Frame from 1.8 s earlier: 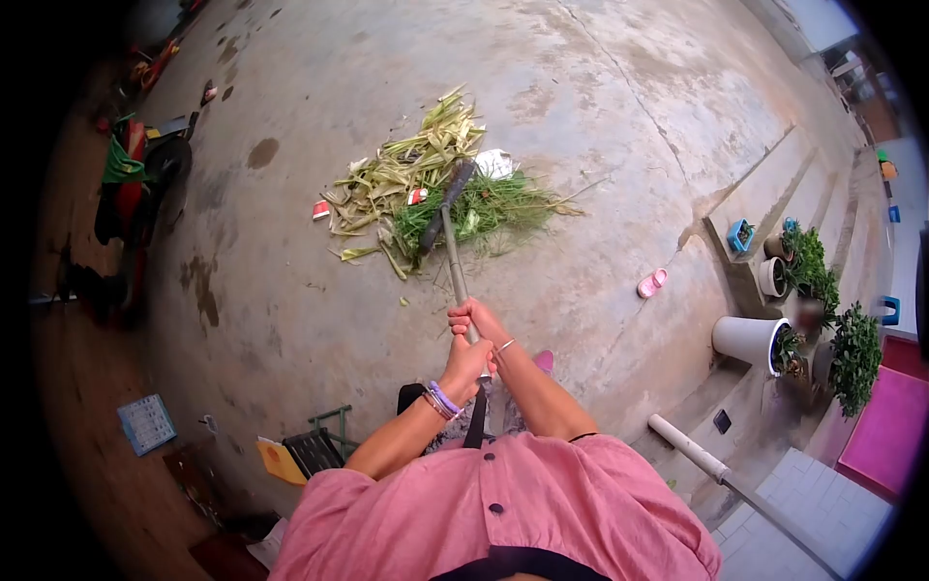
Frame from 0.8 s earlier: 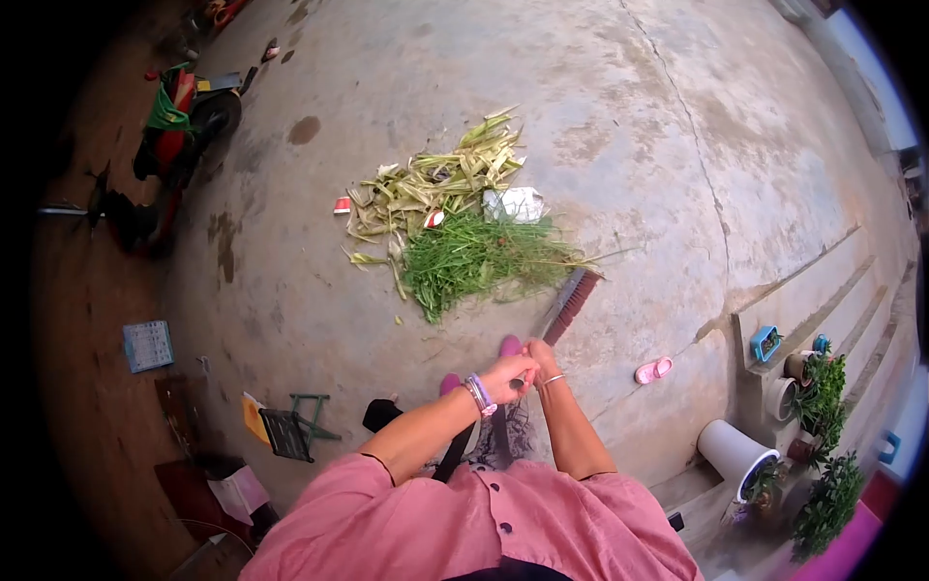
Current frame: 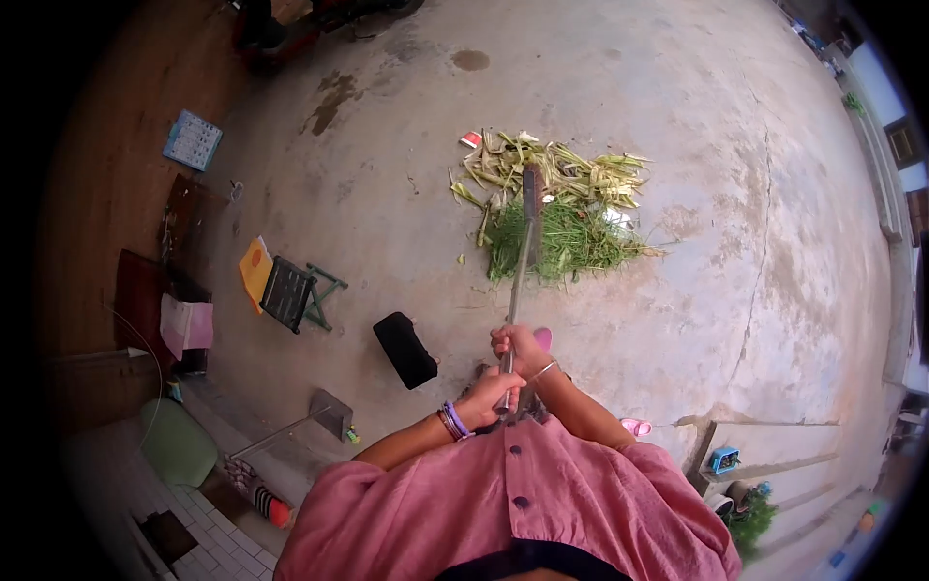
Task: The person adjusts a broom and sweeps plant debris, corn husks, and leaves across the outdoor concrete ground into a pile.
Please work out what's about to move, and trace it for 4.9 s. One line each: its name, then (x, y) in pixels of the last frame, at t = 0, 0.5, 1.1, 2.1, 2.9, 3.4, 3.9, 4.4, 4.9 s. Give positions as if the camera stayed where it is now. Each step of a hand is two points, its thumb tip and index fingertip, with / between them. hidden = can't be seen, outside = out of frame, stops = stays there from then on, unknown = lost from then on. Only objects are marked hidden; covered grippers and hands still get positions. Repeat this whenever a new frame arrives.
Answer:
long-handled broom: (520, 276) (460, 331) (490, 225) (289, 205) (254, 190) (277, 201) (244, 203) (289, 178) (334, 114)
left hand: (523, 378)/(516, 377) (487, 363)/(477, 374) (484, 240)/(481, 241) (99, 262)/(96, 270) (162, 209)/(162, 205) (184, 193)/(186, 189) (240, 212)/(243, 210) (287, 187)/(284, 190) (315, 136)/(310, 137)
right hand: (496, 332)/(501, 330) (466, 363)/(466, 365) (508, 264)/(510, 260) (303, 211)/(308, 209) (262, 190)/(266, 186) (289, 205)/(292, 201) (256, 224)/(257, 221) (298, 200)/(300, 200) (323, 148)/(330, 146)

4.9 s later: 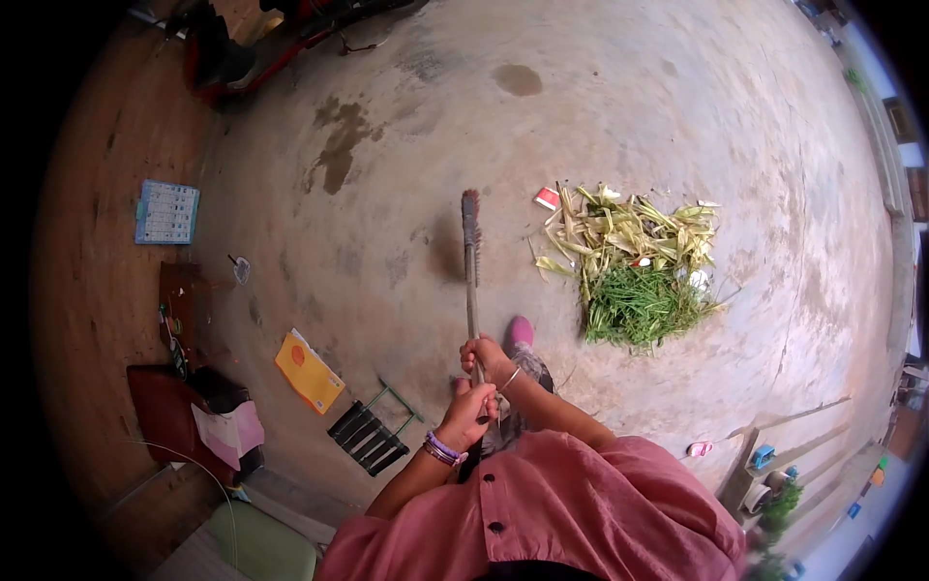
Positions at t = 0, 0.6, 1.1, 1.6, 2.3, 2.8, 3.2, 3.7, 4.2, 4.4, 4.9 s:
long-handled broom: (472, 298) (579, 270) (505, 206) (630, 212) (706, 325) (633, 412) (705, 369) (736, 400) (716, 409) (757, 346) (799, 367)
pile of corn husks and green stalks: (634, 266) (634, 266) (634, 266) (657, 261) (666, 274) (666, 274) (677, 277) (678, 272) (678, 272) (687, 265) (664, 258)
left hand: (492, 384)/(485, 389) (592, 335)/(587, 336) (525, 291)/(519, 289) (613, 255)/(612, 250) (638, 366)/(638, 351) (613, 429)/(615, 425) (678, 403)/(680, 397) (682, 455)/(684, 448) (712, 420)/(712, 415) (744, 380)/(745, 375) (776, 434)/(773, 426)
right hand: (464, 348)/(470, 338) (556, 307)/(562, 306) (480, 257)/(483, 247) (595, 231)/(597, 232) (645, 326)/(651, 329) (599, 396)/(596, 403) (671, 354)/(671, 358) (693, 407)/(698, 404) (690, 394)/(690, 399) (726, 341)/(726, 344) (776, 394)/(776, 383)

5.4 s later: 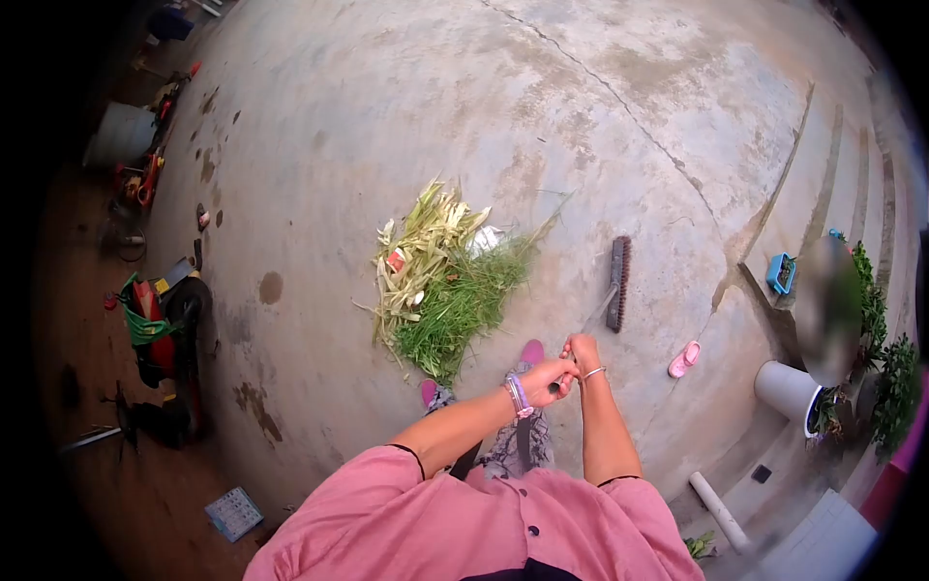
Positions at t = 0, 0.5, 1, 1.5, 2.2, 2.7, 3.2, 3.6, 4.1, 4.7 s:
long-handled broom: (595, 317) (432, 293) (582, 146) (568, 89) (448, 101) (441, 63) (318, 143) (288, 80) (273, 130) (220, 158)
left hand: (574, 371)/(570, 371) (550, 364)/(547, 366) (631, 195)/(625, 200) (590, 96)/(587, 99) (571, 55)/(572, 59) (470, 44)/(470, 47) (368, 54)/(369, 55) (313, 44)/(314, 45) (292, 75)/(291, 79) (227, 117)/(229, 117)
right hand: (567, 342)/(567, 345) (484, 349)/(467, 327) (596, 189)/(596, 180) (581, 125)/(583, 123) (527, 95)/(496, 106) (478, 82)/(476, 81) (364, 105)/(361, 126) (319, 77)/(316, 77) (300, 115)/(302, 117) (242, 141)/(241, 146)

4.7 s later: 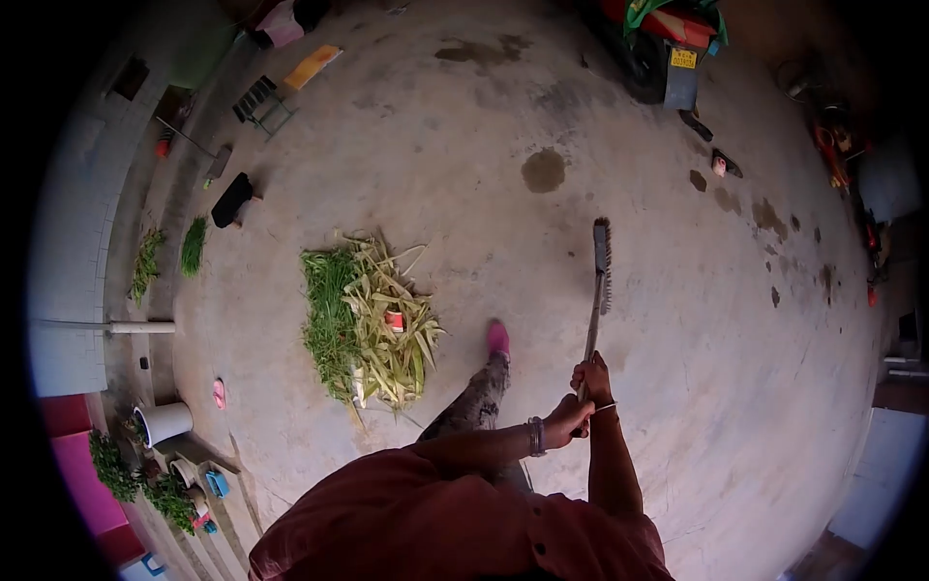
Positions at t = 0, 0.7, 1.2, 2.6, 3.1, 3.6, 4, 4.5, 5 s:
long-handled broom: (594, 322) (388, 257) (431, 175) (351, 232) (496, 127) (552, 48) (472, 29) outside (308, 31)
left hand: (593, 410)/(587, 413) (473, 306)/(467, 304) (489, 200)/(488, 204) (457, 258)/(464, 260) (584, 166)/(578, 149) (610, 71)/(607, 65) (542, 12)/(540, 18) outside outside
right hand: (578, 365)/(583, 355) (419, 298)/(412, 291) (464, 213)/(462, 204) (412, 266)/(405, 255) (518, 169)/(523, 167) (564, 82)/(568, 80) (504, 42)/(508, 41) (431, 8)/(431, 6) (339, 33)/(336, 34)

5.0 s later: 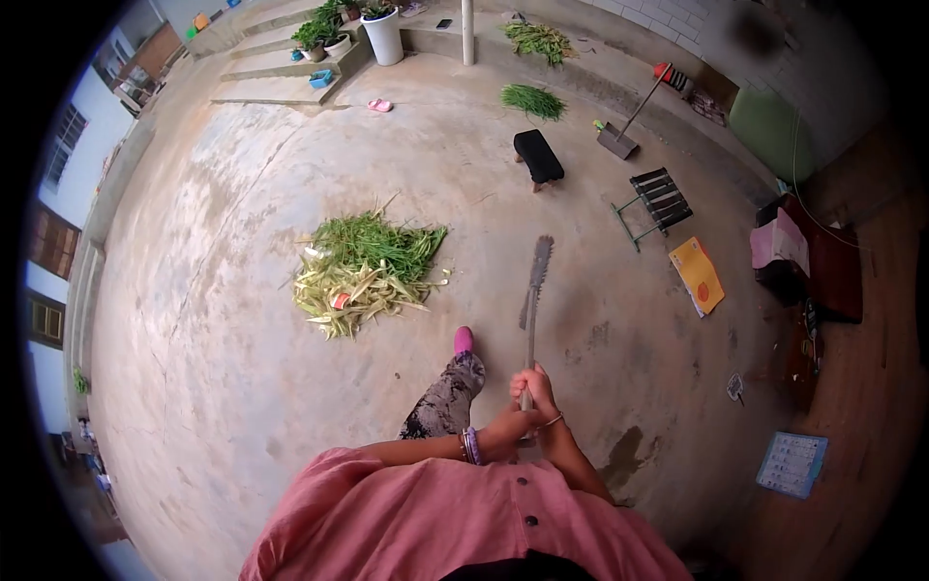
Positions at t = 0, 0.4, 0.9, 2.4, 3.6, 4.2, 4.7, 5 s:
long-handled broom: (531, 331) (475, 172) (498, 52) outside outside outside (448, 5) outside
bunch of broad green leaves: (537, 41) (537, 41) (537, 41) (531, 12) outside outside outside outside
left hand: (547, 418)/(542, 411) (509, 218)/(507, 218) (509, 77)/(507, 79) outside outside outside outside outside
right hand: (520, 373)/(526, 368) (483, 216)/(487, 211) (496, 78)/(497, 74) (535, 6)/(535, 8) outside (472, 2)/(475, 3) (443, 18)/(444, 18) (463, 7)/(465, 8)

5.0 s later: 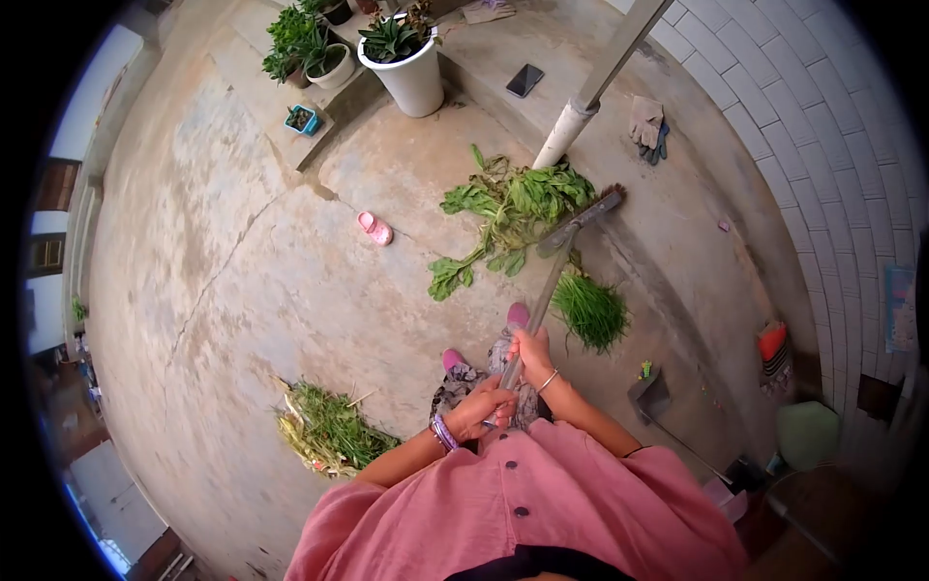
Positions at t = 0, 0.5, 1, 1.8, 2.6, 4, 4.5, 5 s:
long-handled broom: (549, 290) (514, 245) (498, 232) (457, 287) (529, 240) (470, 277) (482, 267) (365, 409)
bunch of broad green leaves: (511, 215) (515, 197) (501, 211) (501, 211) (477, 214) (420, 258) (413, 267) (329, 355)
left hand: (515, 394)/(513, 386) (499, 341)/(499, 335) (554, 333)/(552, 340) (558, 311)/(556, 318) (565, 297)/(559, 301) (539, 326)/(540, 334) (512, 312)/(512, 319) (403, 434)/(404, 439)
right hand: (513, 329)/(518, 331) (486, 298)/(496, 295) (503, 296)/(512, 282) (496, 318)/(483, 304) (535, 284)/(537, 265) (498, 318)/(495, 292) (495, 299)/(495, 282) (393, 423)/(388, 402)

